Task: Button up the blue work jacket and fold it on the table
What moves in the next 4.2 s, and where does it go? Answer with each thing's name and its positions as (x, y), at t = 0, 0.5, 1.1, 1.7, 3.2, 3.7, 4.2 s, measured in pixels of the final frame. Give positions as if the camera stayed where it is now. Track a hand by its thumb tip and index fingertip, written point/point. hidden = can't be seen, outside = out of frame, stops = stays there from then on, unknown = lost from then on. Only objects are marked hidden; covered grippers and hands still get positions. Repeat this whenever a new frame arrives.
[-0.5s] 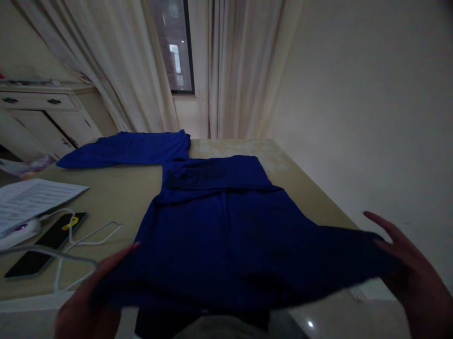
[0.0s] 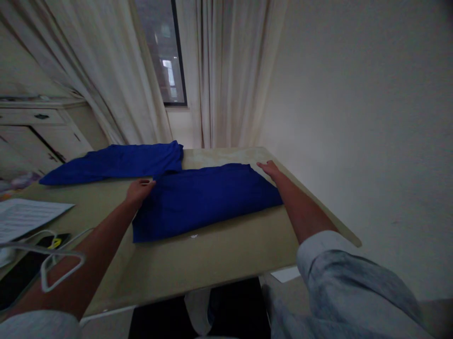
blue work jacket: (205, 196) (202, 192) (207, 197) (240, 200) (273, 170) stops
blue work jacket with yellow stripes: (119, 161) (119, 161) (119, 161) (119, 161) (111, 157) (103, 161) (190, 219)
left hand: (156, 181)/(150, 182) (149, 172)/(144, 168) (174, 184)/(167, 177) (201, 211)/(197, 210) (198, 201)/(199, 202) (154, 195)/(158, 191) (122, 221)/(115, 213)
right hand: (256, 161)/(262, 161) (255, 162)/(260, 156) (228, 199)/(229, 186) (266, 183)/(267, 185) (172, 165)/(178, 163) (176, 163)/(178, 150) (279, 204)/(278, 196)

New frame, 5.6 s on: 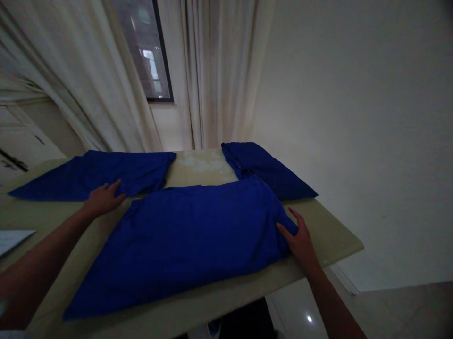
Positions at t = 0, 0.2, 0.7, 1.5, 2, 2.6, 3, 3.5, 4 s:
blue work jacket with yellow stripes: (195, 237) (203, 248) (208, 255) (206, 309) (212, 269) (202, 242) (199, 254) (201, 244) (204, 240)
left hand: (130, 192)/(119, 191) (145, 215)/(135, 209) (140, 198)/(138, 191) (13, 283)/(83, 254) (161, 198)/(151, 196) (147, 182)/(144, 183) (206, 159)/(209, 162) (191, 176)/(192, 179) (116, 162)/(129, 169)
right hand: (277, 221)/(288, 207) (280, 224)/(283, 206) (269, 194)/(277, 165) (325, 234)/(304, 213) (260, 193)/(270, 185) (240, 175)/(246, 159) (206, 166)/(208, 160) (292, 171)/(304, 172) (197, 205)/(202, 186)

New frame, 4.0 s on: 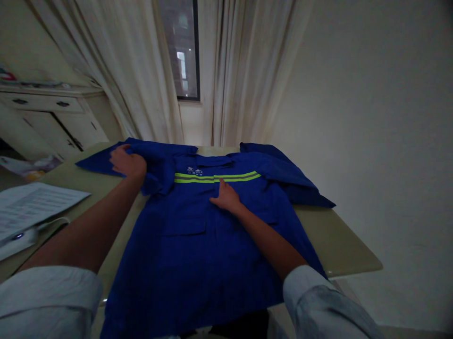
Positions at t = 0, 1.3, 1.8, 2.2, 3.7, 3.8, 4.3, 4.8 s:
left hand: (154, 148)/(161, 155) (221, 201)/(224, 192) (220, 200)/(222, 194) (220, 200)/(222, 195) (216, 197)/(219, 193) stops
right hand: (212, 196)/(218, 180) (220, 140)/(222, 143) (202, 170)/(207, 174) (207, 147)/(208, 142) (225, 197)/(223, 190) stops

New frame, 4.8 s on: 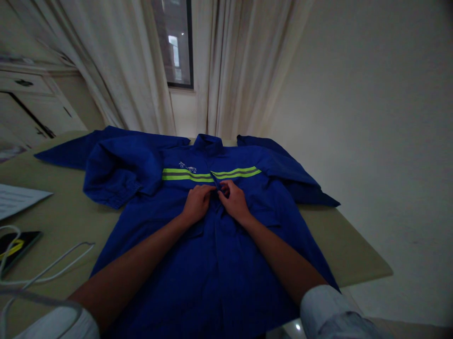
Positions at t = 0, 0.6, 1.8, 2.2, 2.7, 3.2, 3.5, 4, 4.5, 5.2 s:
right hand: (220, 192)/(219, 184) (222, 191)/(219, 183) (222, 193)/(218, 186) (220, 193)/(217, 186) (222, 193)/(222, 186) (220, 200)/(214, 193) (220, 195)/(220, 192) (220, 196)/(218, 193) (221, 195)/(220, 194) (221, 199)/(222, 200)

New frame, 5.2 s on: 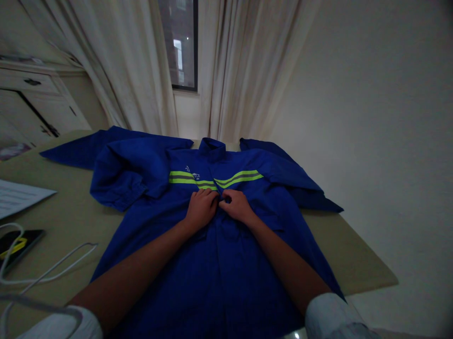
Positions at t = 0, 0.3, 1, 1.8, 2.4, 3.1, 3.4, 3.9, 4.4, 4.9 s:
left hand: (216, 200)/(219, 198) (214, 200)/(219, 197) (215, 201)/(219, 198) (217, 197)/(219, 196) (207, 190)/(209, 185) (214, 212)/(215, 210) (213, 211)/(214, 210) (213, 212)/(214, 212) (215, 213)/(216, 213) (216, 217)/(211, 219)
right hand: (223, 202)/(225, 203) (221, 201)/(222, 202) (221, 201)/(219, 201) (221, 198)/(221, 199) (231, 197)/(222, 189) (218, 208)/(219, 208) (215, 219)/(218, 211) (227, 218)/(221, 215) (219, 217)/(220, 215) (220, 214)/(222, 214)

